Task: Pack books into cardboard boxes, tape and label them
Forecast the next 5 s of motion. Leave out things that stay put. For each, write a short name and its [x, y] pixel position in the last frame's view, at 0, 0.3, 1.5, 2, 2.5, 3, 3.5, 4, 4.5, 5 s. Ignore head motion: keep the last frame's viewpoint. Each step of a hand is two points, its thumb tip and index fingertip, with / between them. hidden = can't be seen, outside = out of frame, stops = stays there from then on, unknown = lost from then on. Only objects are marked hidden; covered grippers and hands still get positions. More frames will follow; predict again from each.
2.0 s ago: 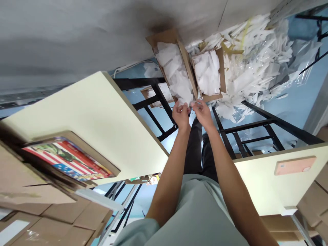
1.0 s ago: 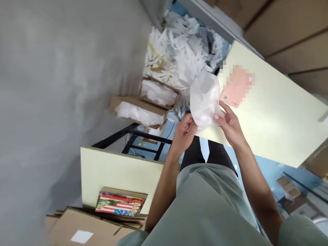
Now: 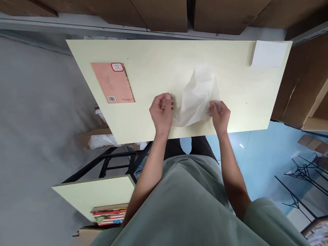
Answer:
translucent white wrapping sheet: [196, 97] [199, 91] [199, 96] [192, 96] stops
small pink book: [113, 83] [113, 83] [113, 83] [113, 83] [113, 83] [113, 82] [106, 81] [188, 102] [183, 103] [182, 103]
left hand: [172, 94]/[171, 96] [194, 100]/[189, 105] [176, 88]/[167, 83] [195, 98]/[193, 84] [194, 99]/[187, 82] [112, 93]/[103, 92] [113, 96]/[111, 101] [176, 108]/[176, 106] [173, 108]/[173, 108] [168, 108]/[169, 109]
right hand: [211, 99]/[210, 108] [212, 96]/[212, 106] [220, 104]/[224, 115] [196, 98]/[196, 84] [198, 95]/[203, 79] [125, 108]/[116, 94] [101, 102]/[112, 92] [193, 100]/[191, 102] [194, 104]/[192, 100] [191, 112]/[188, 105]

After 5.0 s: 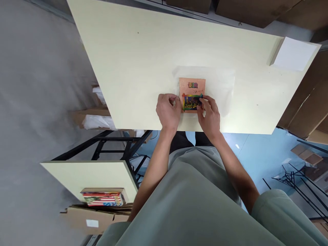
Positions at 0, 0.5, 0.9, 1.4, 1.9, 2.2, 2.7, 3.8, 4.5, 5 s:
translucent white wrapping sheet: [205, 90] [220, 88] [219, 91] [218, 92] [218, 92] [218, 99] [179, 134] [22, 168] [100, 119] [81, 57]
small pink book: [192, 95] [206, 93] [218, 98] [217, 97] [216, 98] [215, 105] [186, 131] [52, 165] [104, 120] [89, 69]
left hand: [175, 98]/[176, 99] [203, 105]/[200, 104] [206, 102]/[207, 95] [208, 95]/[206, 93] [215, 97]/[206, 99] [208, 103]/[197, 101] [198, 137]/[180, 96] outside/[3, 92] [95, 113]/[111, 111] [91, 85]/[87, 63]
right hand: [200, 106]/[197, 99] [210, 102]/[203, 100] [228, 99]/[225, 100] [232, 96]/[227, 100] [233, 96]/[229, 94] [226, 109]/[224, 114] [189, 127]/[192, 123] [13, 167]/[70, 132] [115, 117]/[126, 112] [90, 77]/[121, 85]

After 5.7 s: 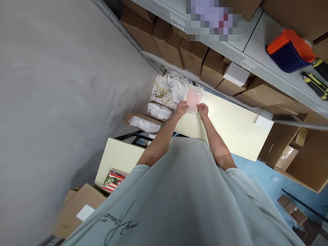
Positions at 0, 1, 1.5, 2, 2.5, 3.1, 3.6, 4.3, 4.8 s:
brown cardboard box with white label: [82, 210] [82, 210] [82, 210] [82, 210] [83, 211] [150, 129] [222, 127] [234, 128] [243, 131]
left hand: [189, 107]/[188, 102] [134, 151]/[136, 151] [109, 227]/[106, 227] [118, 222]/[121, 220] outside/[99, 240] [123, 182]/[125, 171] [206, 146]/[201, 131] [215, 126]/[212, 115] [225, 121]/[227, 112]

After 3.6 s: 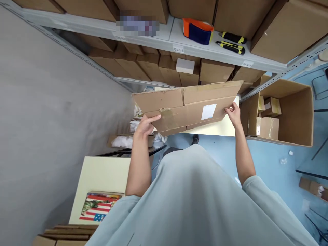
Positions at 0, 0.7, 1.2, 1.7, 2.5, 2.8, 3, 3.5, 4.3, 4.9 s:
brown cardboard box with white label: [187, 108] [199, 106] [203, 103] [194, 99] [195, 95] [195, 92] [197, 91] [193, 90] [194, 97] [193, 92]
left hand: [162, 117]/[158, 109] [173, 104]/[170, 97] [178, 96]/[179, 89] [167, 90]/[166, 93] [172, 99]/[166, 87] [171, 103]/[170, 90] [176, 104]/[178, 96] [178, 95]/[180, 96] [180, 93]/[175, 94] [180, 89]/[175, 90]
right hand: [225, 109]/[226, 103] [228, 117]/[231, 113] [213, 120]/[217, 117] [223, 101]/[226, 102] [219, 85]/[223, 82] [219, 75]/[222, 79] [218, 70]/[222, 75] [216, 70]/[215, 76] [213, 94]/[215, 95] [214, 90]/[215, 92]

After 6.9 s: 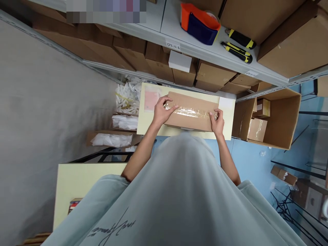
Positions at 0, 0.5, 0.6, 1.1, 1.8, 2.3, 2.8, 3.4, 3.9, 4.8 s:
brown cardboard box with white label: [191, 112] [188, 119] [188, 120] [194, 109] stops
orange and blue tape dispenser: [200, 25] [200, 25] [200, 25] [200, 25] [198, 22] [193, 70] [196, 105] [189, 117] [188, 119] [199, 110]
left hand: [178, 106]/[171, 102] [178, 113]/[172, 103] [178, 115]/[172, 105] [183, 102]/[177, 92] [197, 34]/[202, 15] [186, 86]/[186, 81] [189, 117]/[188, 115] [180, 107]/[179, 105] [176, 110]/[176, 110] [165, 105]/[164, 107]
right hand: [210, 113]/[214, 112] [207, 116]/[208, 113] [207, 119]/[208, 115] [212, 108]/[213, 103] [204, 33]/[205, 27] [192, 80]/[194, 76] [190, 116]/[190, 110] [185, 128]/[188, 118] [186, 128]/[190, 123] [195, 116]/[205, 116]

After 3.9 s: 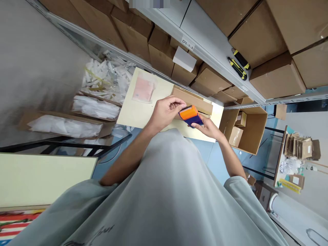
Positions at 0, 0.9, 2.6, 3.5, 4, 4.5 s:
orange and blue tape dispenser: [191, 115] [198, 110] [222, 120] [217, 121] [219, 105] [214, 34]
left hand: [185, 105]/[183, 105] [165, 98]/[163, 100] [173, 102]/[172, 102] [169, 102]/[168, 99] [188, 95]/[190, 90] [215, 65]/[221, 46]
right hand: [190, 124]/[191, 120] [197, 114]/[203, 117] [223, 121]/[225, 122] [209, 124]/[210, 123] [220, 109]/[222, 108] unknown

